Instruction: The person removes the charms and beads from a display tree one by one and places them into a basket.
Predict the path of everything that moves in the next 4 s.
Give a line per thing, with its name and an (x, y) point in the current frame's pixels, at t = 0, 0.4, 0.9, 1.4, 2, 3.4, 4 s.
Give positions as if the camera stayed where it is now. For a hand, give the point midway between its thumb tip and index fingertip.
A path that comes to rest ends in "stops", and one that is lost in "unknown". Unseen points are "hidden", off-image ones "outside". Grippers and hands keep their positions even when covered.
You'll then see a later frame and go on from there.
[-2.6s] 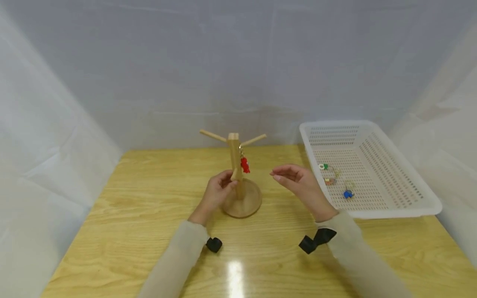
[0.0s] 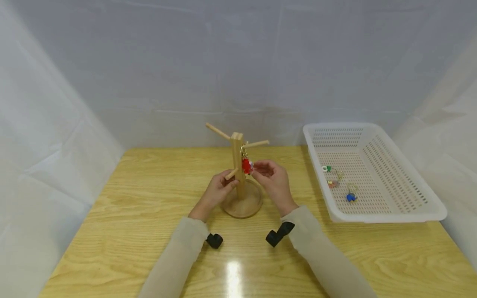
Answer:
pink and purple charm keychain: (251, 167) (251, 167) (256, 168) (270, 166) (276, 155) (293, 146) (304, 145)
right hand: (245, 167) (242, 169) (249, 171) (263, 170) (269, 160) (286, 152) (297, 150)

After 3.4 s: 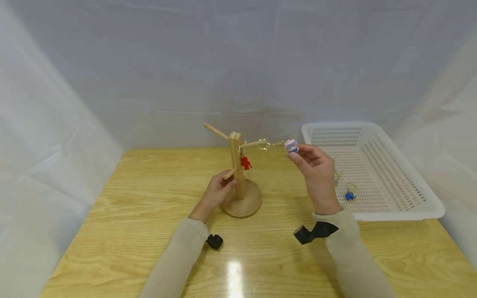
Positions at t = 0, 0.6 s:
pink and purple charm keychain: (291, 146) (303, 144)
right hand: (284, 151) (295, 150)

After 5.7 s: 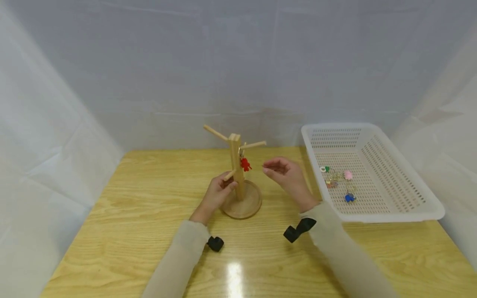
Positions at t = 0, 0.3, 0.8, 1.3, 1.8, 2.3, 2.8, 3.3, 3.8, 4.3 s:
red figure charm keychain: (245, 165) (245, 165) (244, 164) (245, 163) (249, 164) (255, 162) (261, 159) (272, 156) (282, 153) (298, 152)
right hand: (257, 166) (251, 166) (242, 164) (237, 165) (241, 167) (247, 166) (252, 163) (262, 161) (271, 158) (286, 157)

